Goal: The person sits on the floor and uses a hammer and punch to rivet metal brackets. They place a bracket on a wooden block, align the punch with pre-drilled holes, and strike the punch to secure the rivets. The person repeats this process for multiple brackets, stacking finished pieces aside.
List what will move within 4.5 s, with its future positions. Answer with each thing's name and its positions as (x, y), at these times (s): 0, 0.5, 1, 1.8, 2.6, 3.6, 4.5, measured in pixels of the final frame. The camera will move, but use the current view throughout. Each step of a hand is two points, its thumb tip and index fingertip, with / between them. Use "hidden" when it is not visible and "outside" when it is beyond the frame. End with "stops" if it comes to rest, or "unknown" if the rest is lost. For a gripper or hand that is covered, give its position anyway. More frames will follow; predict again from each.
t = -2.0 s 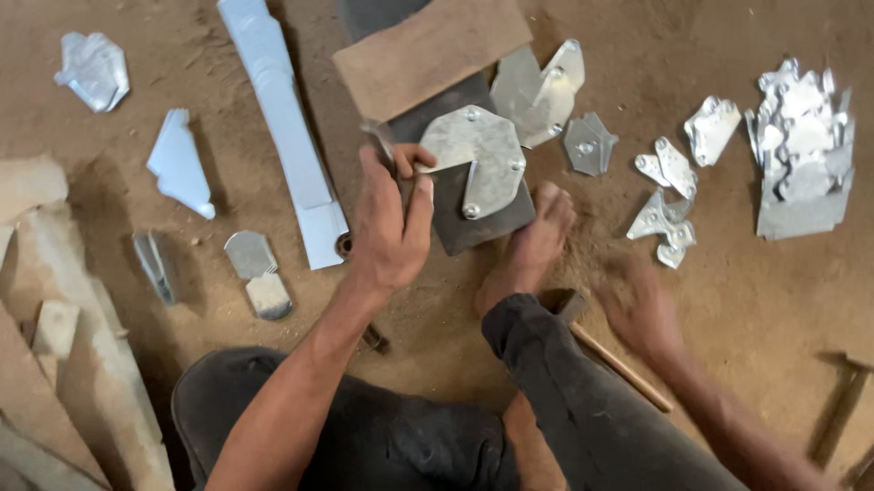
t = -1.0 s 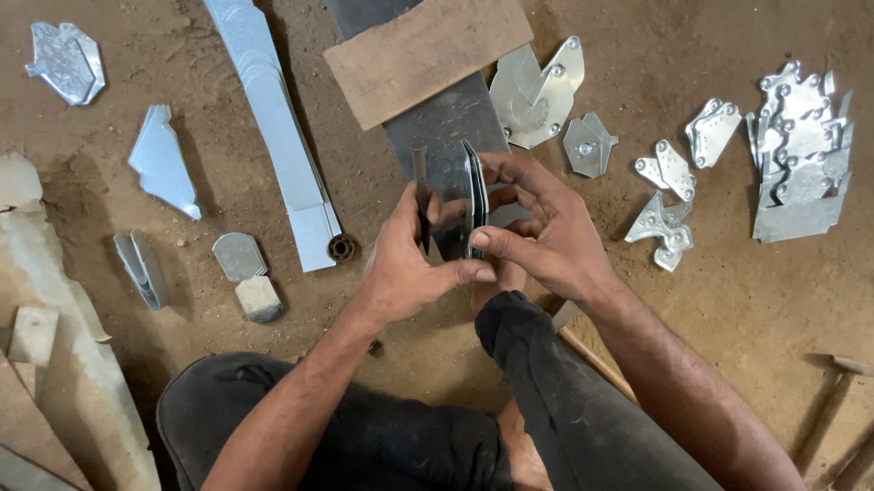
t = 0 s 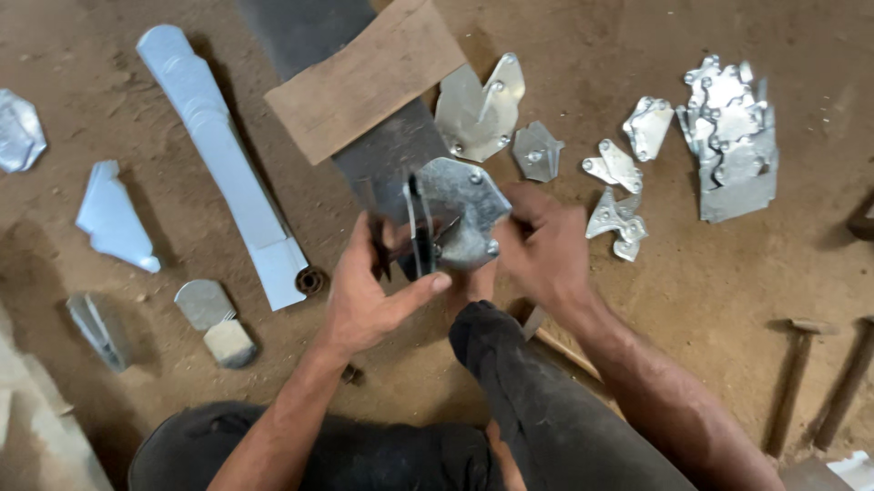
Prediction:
wooden-handled hammer: (552, 341) (552, 341) (552, 341) hidden (555, 339) (588, 251) (640, 164)
steel punch: (374, 232) (364, 225) (342, 87) (381, 57) (394, 174) (427, 174) (448, 181)
thin wooden board: (366, 79) (366, 79) (385, 60) (408, 128) (429, 210) stops
notched metal bracket plate: (414, 225) (414, 220) (533, 179) (400, 142) (419, 229) (373, 240) (373, 240)
notched metal bracket plate: (464, 207) (493, 139) stops
left hand: (440, 282)/(402, 225) (445, 293)/(397, 224) (413, 163)/(284, 45) (418, 162)/(373, 101) (432, 235)/(388, 189) (424, 185)/(433, 171) (421, 203)/(447, 173)
right hand: (508, 215)/(501, 184) (482, 183)/(486, 151) (555, 209)/(557, 215) (406, 225)/(385, 209) (534, 290)/(532, 267) (602, 293)/(611, 298) (586, 208)/(597, 248)

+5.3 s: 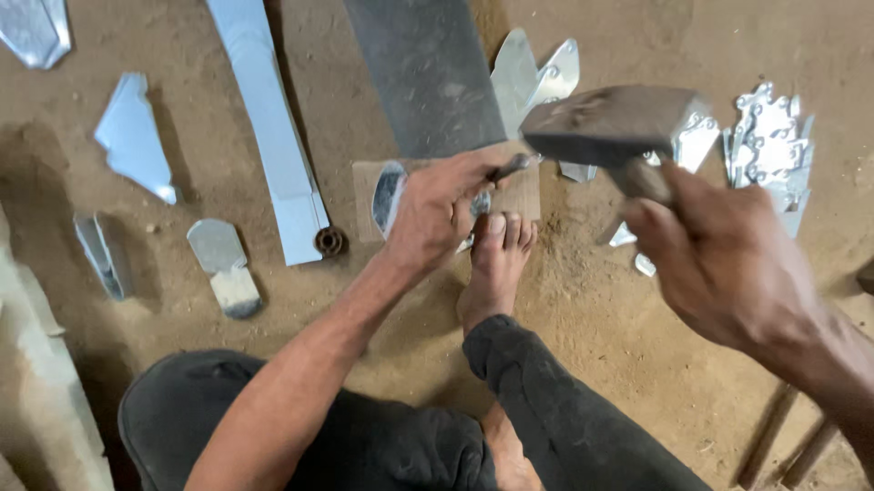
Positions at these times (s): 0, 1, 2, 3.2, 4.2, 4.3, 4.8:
wooden-handled hammer: (631, 161) (648, 214) (619, 205) (603, 267) (690, 226) (592, 218) (617, 215)
steel punch: (505, 169) (460, 131) (486, 157) (493, 175) (502, 186) (490, 190) (504, 193)
left hand: (472, 178)/(499, 163) (466, 161)/(486, 150) (470, 164)/(494, 149) (462, 189)/(488, 167) (459, 193)/(497, 178) (457, 192)/(494, 175) (455, 203)/(495, 186)
right hand: (627, 210)/(650, 251) (645, 249)/(654, 276) (633, 259)/(617, 279) (622, 287)/(635, 302) (619, 254)/(619, 273) (613, 258)/(619, 284) (635, 253)/(621, 265)

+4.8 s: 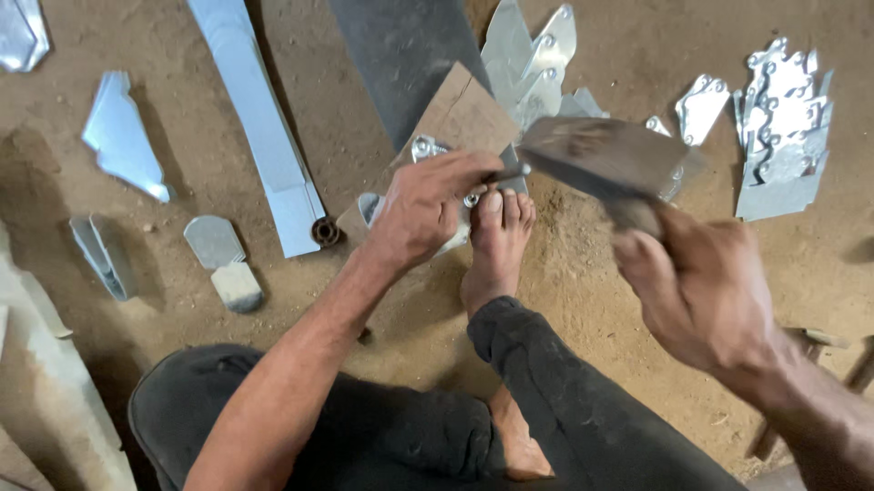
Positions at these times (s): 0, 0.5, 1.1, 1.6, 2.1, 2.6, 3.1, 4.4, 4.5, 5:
wooden-handled hammer: (621, 194) (695, 250) (589, 207) (564, 275) (564, 275) (550, 270) (629, 203) (581, 131) (650, 108) (691, 132)
steel punch: (503, 175) (490, 157) (490, 172) (460, 111) (327, 83) (415, 89) (471, 127) (484, 137) (489, 135) (494, 140)
thin wooden board: (445, 136) (445, 136) (445, 136) (443, 124) (458, 179) stops
notched metal bracket plate: (432, 198) (432, 198) (432, 198) (446, 199) (429, 166) stops
left hand: (452, 189)/(493, 168) (451, 167)/(487, 155) (454, 179)/(494, 167) (444, 177)/(424, 132) (392, 127)/(345, 116) (435, 119)/(451, 97) (458, 134)/(469, 116) (457, 141)/(485, 128) (455, 143)/(486, 131) (457, 156)/(492, 131)
right hand: (642, 233)/(628, 245) (617, 253)/(608, 276) (623, 269)/(620, 294) (512, 141)/(526, 99) (500, 145)/(517, 99) (549, 281)/(562, 264) (606, 245)/(597, 258) (630, 185)/(624, 220) (628, 190)/(625, 226) (627, 178)/(649, 245)

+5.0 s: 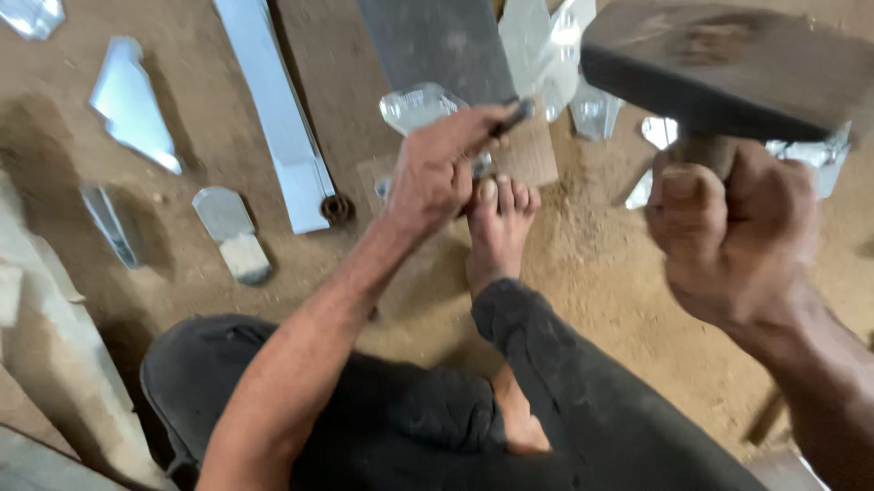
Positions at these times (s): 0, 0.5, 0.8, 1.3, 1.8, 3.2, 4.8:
wooden-handled hammer: (713, 116) (742, 124) (759, 99) (639, 186) (633, 245) (611, 160) (724, 182)
steel punch: (508, 120) (491, 107) (499, 118) (456, 89) (415, 93) (506, 149) (495, 139)
notched metal bracket plate: (437, 136) (437, 136) (437, 136) (437, 136) (452, 178) (418, 161) (418, 161)
left hand: (470, 135)/(507, 110) (464, 127)/(493, 111) (474, 130)/(502, 117) (455, 100)/(473, 86) (454, 131)/(404, 114) (461, 160)/(500, 140) (455, 157)/(503, 141)
right hand: (642, 162)/(660, 231) (718, 204)/(707, 239) (650, 189)/(619, 215) (626, 238)/(613, 246) (627, 279)/(607, 309) (635, 227)/(621, 241) (647, 250)/(636, 258)

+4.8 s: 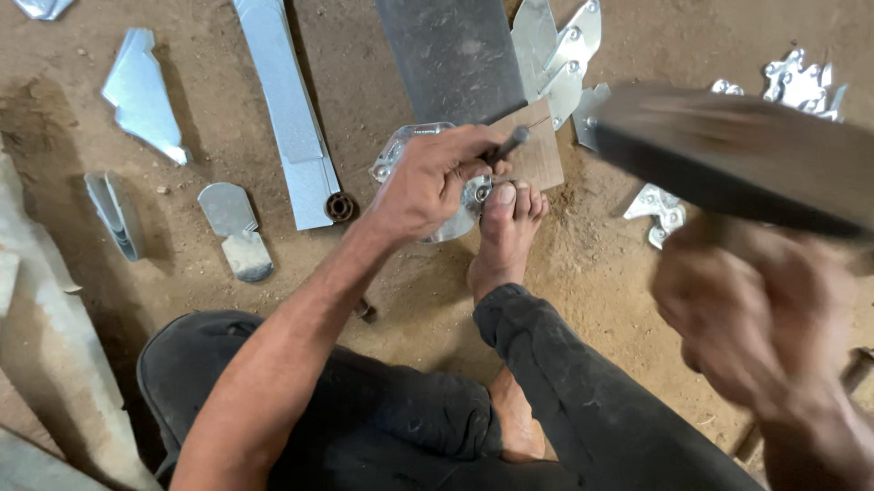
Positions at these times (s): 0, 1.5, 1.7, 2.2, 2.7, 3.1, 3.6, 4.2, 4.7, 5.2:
wooden-handled hammer: (737, 191) (569, 260) (571, 262) (586, 253) (588, 184) (737, 184) (675, 107) (613, 104) (664, 121) (758, 143)
steel punch: (505, 146) (365, 78) (387, 59) (380, 33) (480, 95) (505, 110) (512, 108) (517, 118) (521, 122) (504, 107)
notched metal bracket plate: (432, 166) (453, 133) (459, 129) (448, 133) stops
left hand: (465, 162)/(514, 148) (441, 127)/(381, 116) (459, 122)/(398, 99) (436, 63)/(415, 43) (487, 112)/(497, 91) (491, 124)/(505, 98) (481, 125)/(510, 97) (483, 129)/(520, 106) (487, 130)/(526, 111) (479, 120)/(503, 99)
right hand: (656, 257)/(644, 265) (566, 282)/(575, 284) (567, 281)/(574, 290) (585, 277)/(586, 292) (600, 221)/(599, 240) (684, 199)/(656, 177) (665, 142)/(661, 191) (652, 182)/(656, 217) (684, 177)/(665, 204) (701, 192)/(695, 258)

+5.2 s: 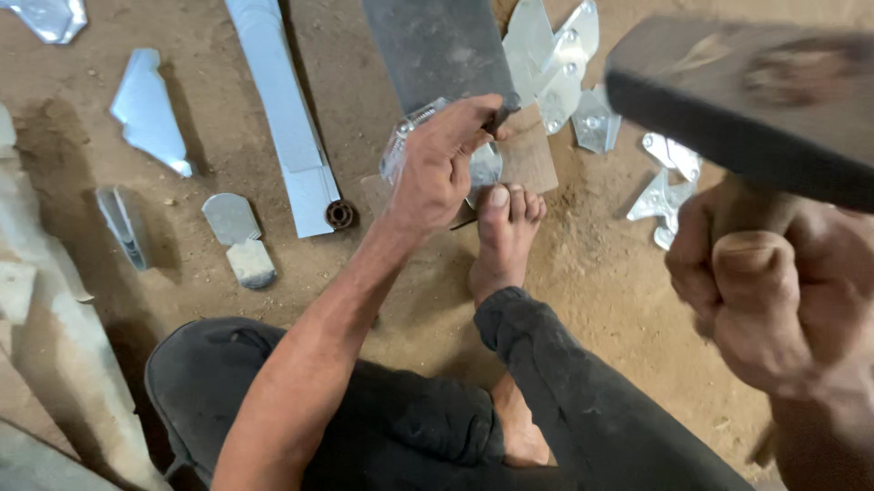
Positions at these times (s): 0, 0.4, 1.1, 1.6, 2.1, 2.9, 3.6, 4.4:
wooden-handled hammer: (751, 150) (766, 153) (609, 249) (637, 244) (754, 182) (610, 141) (618, 153) (751, 203)
steel punch: (498, 115) (512, 121) (483, 92) (432, 83) (499, 136) (500, 149) (513, 154) (512, 150)
notched metal bracket plate: (442, 142) (442, 142) (467, 156) (422, 162) stops
left hand: (474, 128)/(497, 106) (482, 133)/(511, 120) (467, 157)/(451, 93) (446, 120)/(454, 98) (465, 150)/(502, 125) (463, 159)/(511, 133) (472, 169)/(510, 137) (471, 151)/(514, 142)
right hand: (693, 202)/(690, 269) (649, 200)/(645, 239) (620, 293)/(600, 325) (639, 286)/(610, 316) (689, 242)/(664, 278) (661, 213)/(654, 248) (667, 224)/(652, 252) (740, 247)/(718, 269)

